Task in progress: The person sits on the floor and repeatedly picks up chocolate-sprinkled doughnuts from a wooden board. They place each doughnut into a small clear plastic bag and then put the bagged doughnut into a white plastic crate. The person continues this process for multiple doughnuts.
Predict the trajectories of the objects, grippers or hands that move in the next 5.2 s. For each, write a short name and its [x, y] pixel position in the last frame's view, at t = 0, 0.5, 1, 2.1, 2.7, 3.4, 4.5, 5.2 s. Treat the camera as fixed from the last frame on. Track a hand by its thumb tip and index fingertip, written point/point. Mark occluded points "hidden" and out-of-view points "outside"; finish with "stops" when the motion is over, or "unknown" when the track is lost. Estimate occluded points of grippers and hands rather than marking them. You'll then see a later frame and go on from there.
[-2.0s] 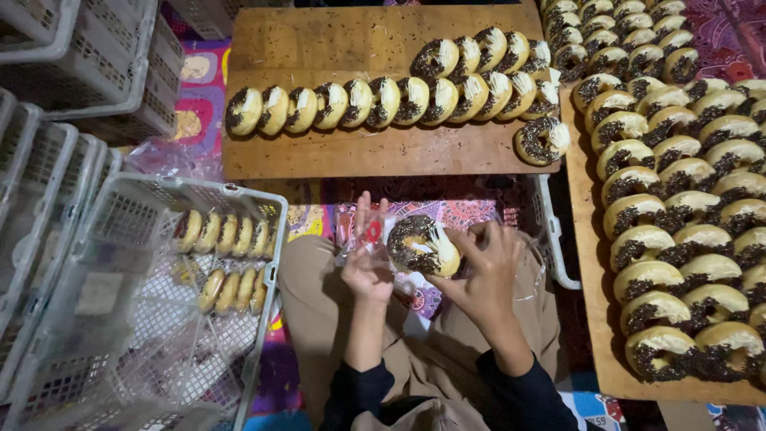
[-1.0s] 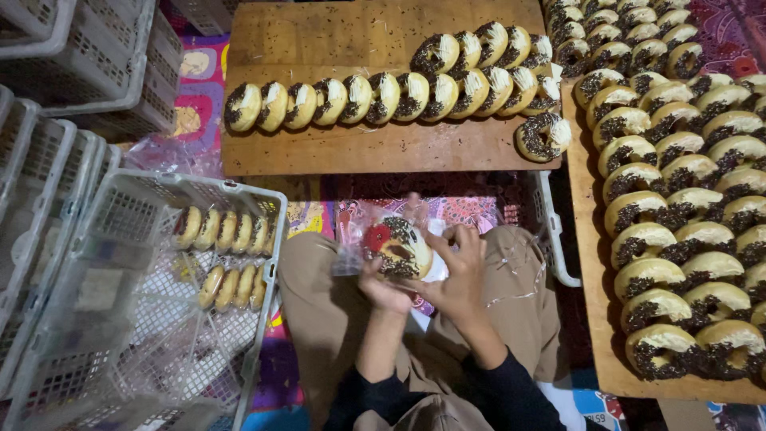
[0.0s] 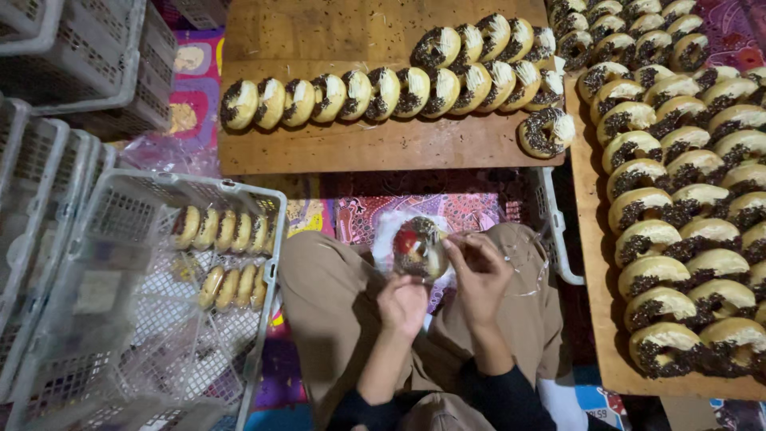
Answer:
chocolate-sprinkled doughnut: [419, 249] [431, 317] [429, 260] [339, 270] [340, 265] [357, 203] stops
chocolate-sprinkled doughnut: [546, 133] [546, 133] [546, 133] [546, 133] [546, 133] [546, 133] [542, 147] [414, 235]
small clear plastic bag: [416, 248] [431, 314] [427, 267] [339, 265] [340, 266] [357, 203] stops
small clear plastic bag: hidden hidden hidden hidden [400, 255] [399, 246] [365, 224] [391, 229]
left hand: [411, 276]/[404, 237] [439, 290]/[429, 273] [411, 284]/[400, 295] [298, 248]/[300, 250] [314, 282]/[311, 284] [402, 232]/[389, 210] [339, 209]/[359, 206] [365, 235]/[377, 200]
right hand: [447, 247]/[451, 239] [456, 280]/[452, 270] [431, 288]/[425, 270] [365, 225]/[366, 238] [428, 266]/[435, 267] [413, 256]/[411, 252] [555, 173]/[567, 126] [419, 267]/[439, 225]

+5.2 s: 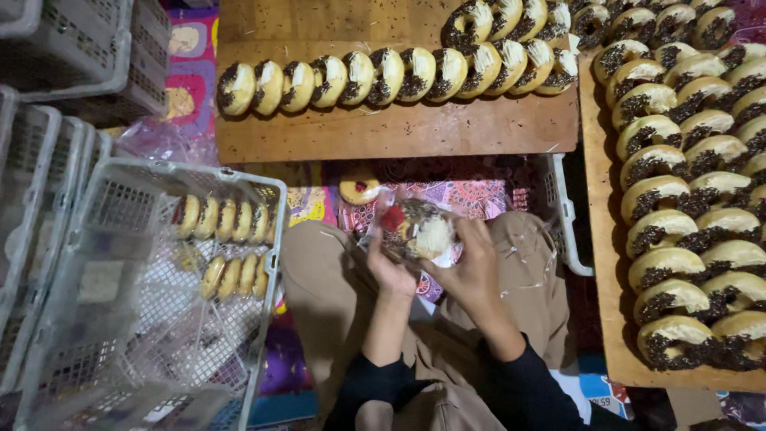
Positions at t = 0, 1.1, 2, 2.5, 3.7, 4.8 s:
chocolate-sprinkled doughnut: [359, 189] [359, 189] [359, 189] [359, 189] [347, 195] [160, 217]
chocolate-sprinkled doughnut: [421, 231] [424, 326] [342, 276] [331, 263] [371, 198] [179, 220]
small clear plastic bag: [359, 189] [359, 189] [359, 189] [359, 189] [347, 195] [160, 217]
small clear plastic bag: [397, 223] [425, 321] [346, 276] [331, 259] [371, 199] [179, 220]
left hand: [370, 230]/[382, 193] [447, 307]/[443, 271] [345, 299]/[331, 292] [298, 225]/[302, 228] [361, 189]/[330, 187] [193, 219]/[146, 215]
right hand: [426, 264]/[447, 220] [463, 300]/[457, 275] [456, 227]/[452, 203] [361, 217]/[360, 228] [366, 192]/[378, 181] [417, 242]/[426, 225]

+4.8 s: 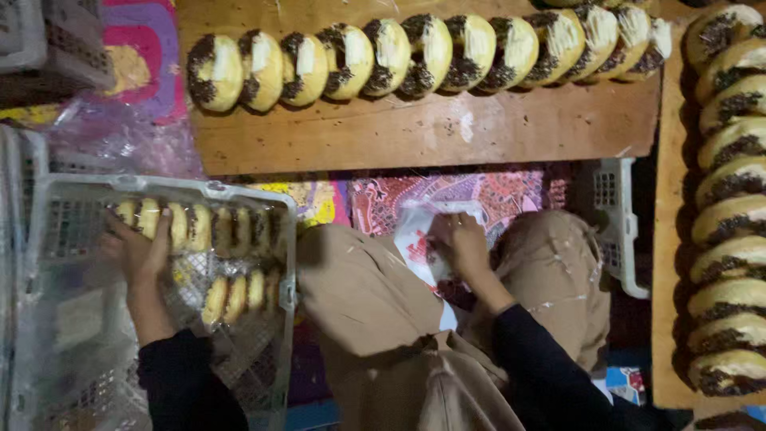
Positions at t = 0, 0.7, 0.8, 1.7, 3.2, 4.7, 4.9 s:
chocolate-sprinkled doughnut: [123, 218] [112, 234] stops
chocolate-sprinkled doughnut: [148, 219] [137, 232] stops
chocolate-sprinkled doughnut: [215, 73] [215, 73] [215, 73] [215, 73] [417, 289] [429, 382] [441, 404]
small clear plastic bag: [123, 218] [112, 234] stops
small clear plastic bag: [148, 219] [137, 232] stops
small clear plastic bag: [421, 243] [440, 236] [446, 236] [385, 229] [405, 292] [437, 389] [442, 405]
left hand: [167, 219]/[104, 216] [444, 246]/[408, 217] [446, 245]/[409, 220] [371, 283]/[353, 221] [397, 297]/[406, 255] outside outside
right hand: [440, 241]/[451, 221] [455, 227]/[456, 225] [461, 229]/[458, 225] [426, 261]/[425, 233] [444, 345]/[455, 283] outside outside

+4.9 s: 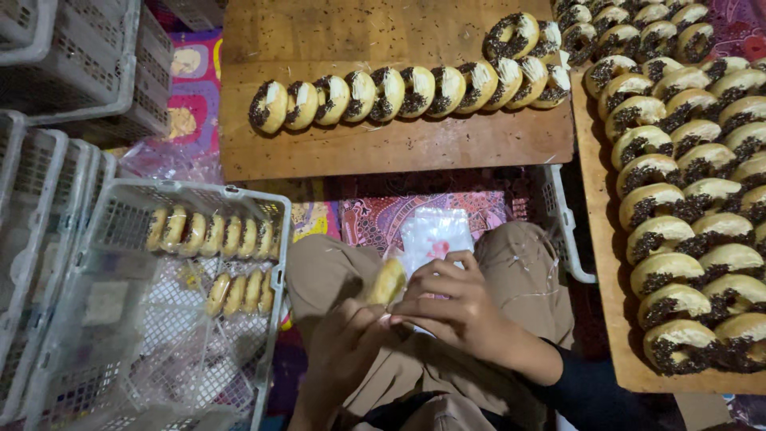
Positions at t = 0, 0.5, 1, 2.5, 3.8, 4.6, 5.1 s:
chocolate-sprinkled doughnut: [385, 284] [352, 310] [357, 269] [371, 201] stops
chocolate-sprinkled doughnut: [268, 107] [268, 107] [268, 107] [268, 107] [324, 196] [381, 244] [418, 320]
small clear plastic bag: [385, 284] [353, 310] [357, 263] [371, 201] stops
small clear plastic bag: hidden hidden [443, 239] [459, 228] [256, 219] [373, 238] [414, 314]
left hand: [386, 324]/[387, 319] [315, 326]/[299, 304] [315, 223]/[318, 229] [473, 263]/[483, 246] [229, 233]/[248, 212] [369, 252]/[387, 227] [393, 287]/[406, 268]
right hand: [408, 321]/[403, 309] [480, 248]/[477, 210] [382, 208]/[386, 229] [455, 272]/[444, 258] [335, 223]/[343, 182] [418, 280]/[418, 237] [431, 307]/[416, 295]

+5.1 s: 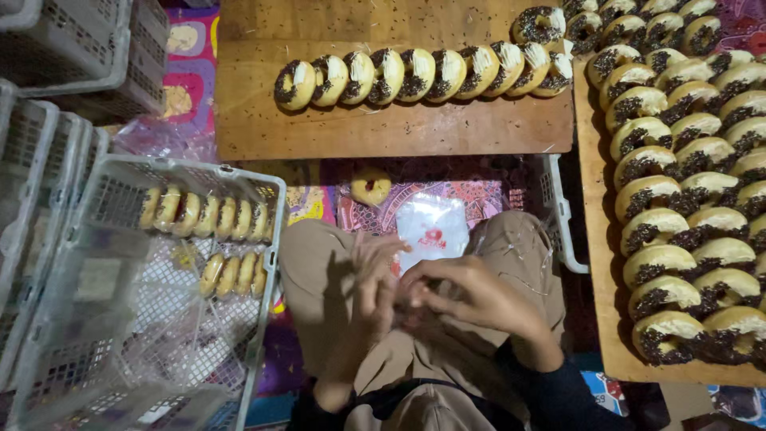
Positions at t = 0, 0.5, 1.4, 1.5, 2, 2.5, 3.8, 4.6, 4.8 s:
chocolate-sprinkled doughnut: [413, 305] [417, 272] [339, 250] [333, 235] [357, 236] [371, 185] stops
small clear plastic bag: [409, 299] [416, 275] [340, 244] [333, 232] [357, 237] [371, 186] stops
small clear plastic bag: [432, 230] [432, 230] [432, 230] [432, 230] [432, 230] [424, 223] [386, 185] [267, 175] [223, 171]
left hand: [388, 272]/[403, 253] [401, 316]/[394, 314] [303, 205]/[305, 212] [298, 212]/[302, 214] [335, 247]/[329, 255] [358, 188]/[350, 174] [424, 230]/[434, 214] [260, 177]/[266, 169] [197, 190]/[202, 178]
right hand: [427, 293]/[413, 280] [420, 313]/[412, 297] [359, 200]/[360, 208] [362, 202]/[361, 208] [412, 232]/[419, 233] [437, 221]/[438, 214] [412, 231]/[397, 207] [322, 192]/[312, 160] [300, 112]/[311, 51]

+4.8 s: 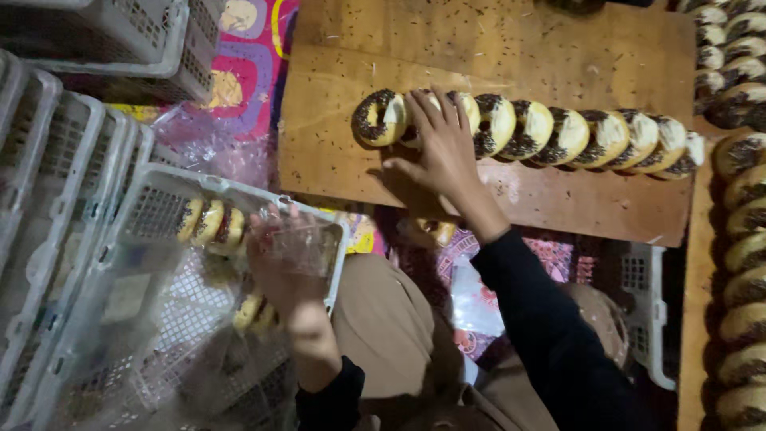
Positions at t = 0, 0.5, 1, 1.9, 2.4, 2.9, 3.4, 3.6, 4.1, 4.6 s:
chocolate-sprinkled doughnut: [379, 117] [396, 205] [457, 342] outside outside [430, 372] [398, 321] [395, 337] [426, 245] [432, 235]
small clear plastic bag: [299, 245] [299, 234] [463, 358] outside outside [435, 371] [400, 323] [397, 338] [426, 247] [432, 235]
left hand: [250, 235]/[258, 222] [250, 237]/[273, 201] [418, 333]/[438, 270] outside outside [393, 326]/[399, 336] [369, 338]/[365, 331] [370, 365]/[363, 357] [398, 254]/[393, 259] [458, 282]/[446, 253]
right hand: [385, 166]/[412, 97] [394, 247]/[432, 190] [464, 387]/[495, 327] outside [568, 361]/[573, 343] [458, 343]/[464, 339] [434, 316]/[429, 319] [427, 347]/[423, 347] [490, 293]/[496, 275] [493, 308]/[489, 296]

